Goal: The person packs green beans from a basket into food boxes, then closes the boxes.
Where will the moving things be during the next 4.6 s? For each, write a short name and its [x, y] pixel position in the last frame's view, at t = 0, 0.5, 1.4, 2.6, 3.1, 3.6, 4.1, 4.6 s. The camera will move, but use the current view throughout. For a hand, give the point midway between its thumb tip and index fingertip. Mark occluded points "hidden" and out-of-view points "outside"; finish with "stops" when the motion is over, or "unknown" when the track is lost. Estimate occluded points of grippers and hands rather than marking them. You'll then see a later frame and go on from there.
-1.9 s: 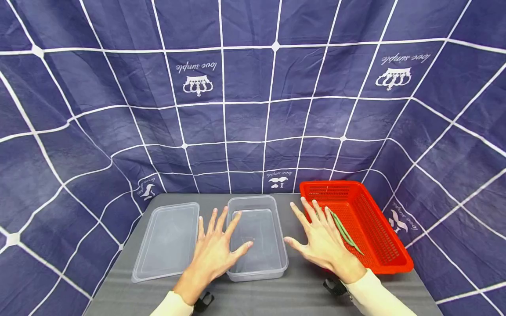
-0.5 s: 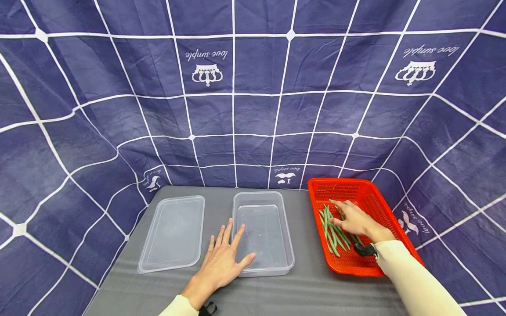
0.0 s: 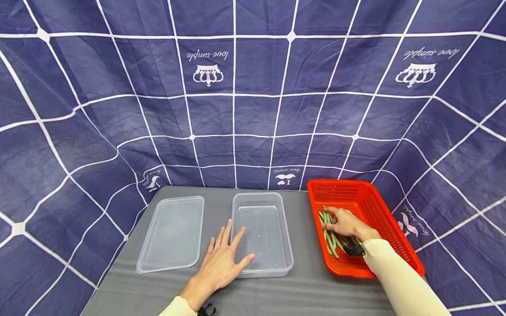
green bean: hidden [339, 226] [341, 216] [294, 200] [269, 200] [258, 203] [257, 206] [258, 208]
right hand: [323, 221] [331, 221] [337, 211] [286, 199] [262, 203] [252, 205] [250, 206] [257, 203]

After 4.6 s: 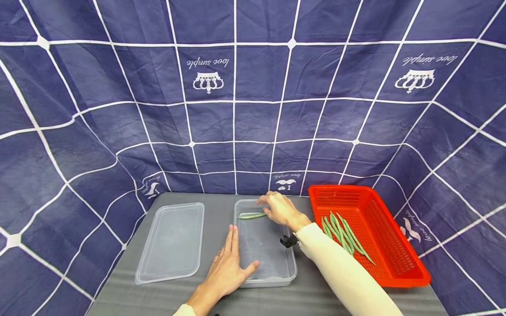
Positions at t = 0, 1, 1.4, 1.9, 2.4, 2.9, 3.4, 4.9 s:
green bean: hidden hidden hidden hidden [343, 233] [342, 228] [340, 220] [285, 207]
right hand: [258, 208] [303, 204] [323, 210] [333, 223] [336, 226] [336, 223] [334, 214] [277, 206]

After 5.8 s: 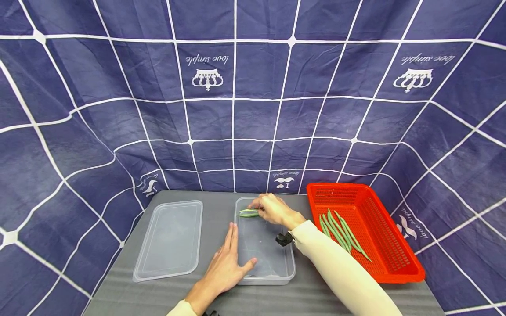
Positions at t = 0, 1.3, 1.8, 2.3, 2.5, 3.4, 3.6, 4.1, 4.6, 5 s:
right hand: [251, 212] [263, 207] [282, 204] [309, 202] [320, 205] [343, 224] stops

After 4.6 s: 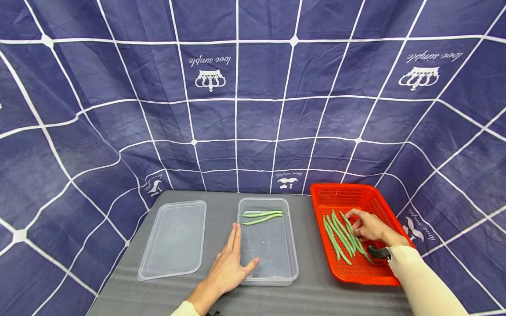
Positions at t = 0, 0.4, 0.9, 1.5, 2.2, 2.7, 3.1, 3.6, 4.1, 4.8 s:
green bean: [358, 240] [358, 238] [359, 233] [349, 223] [336, 214] [319, 212] [305, 212] [287, 211] [274, 211] [264, 214]
right hand: [350, 230] [350, 227] [350, 226] [340, 217] [327, 212] [307, 211] [294, 212] [277, 212] [263, 212] [252, 216]

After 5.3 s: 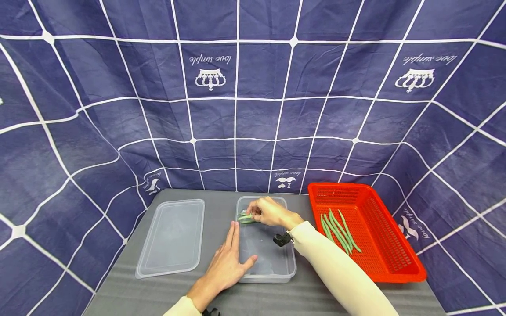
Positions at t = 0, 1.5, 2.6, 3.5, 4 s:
right hand: [246, 219] [259, 215] [284, 207] [317, 204] [335, 212]

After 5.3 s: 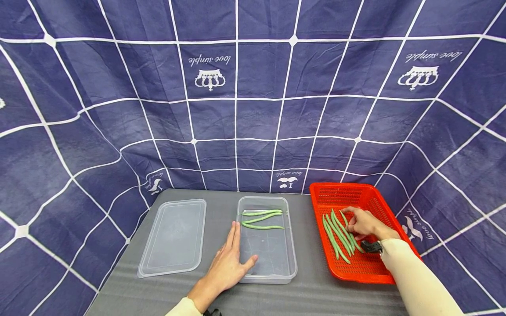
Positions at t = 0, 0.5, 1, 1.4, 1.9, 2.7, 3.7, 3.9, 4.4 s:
green bean: [349, 231] [349, 231] [350, 228] [349, 222] [346, 216] [335, 209] [318, 210] [314, 211] [303, 214]
right hand: [345, 224] [347, 224] [347, 220] [346, 215] [341, 211] [330, 206] [311, 207] [306, 208] [295, 212]

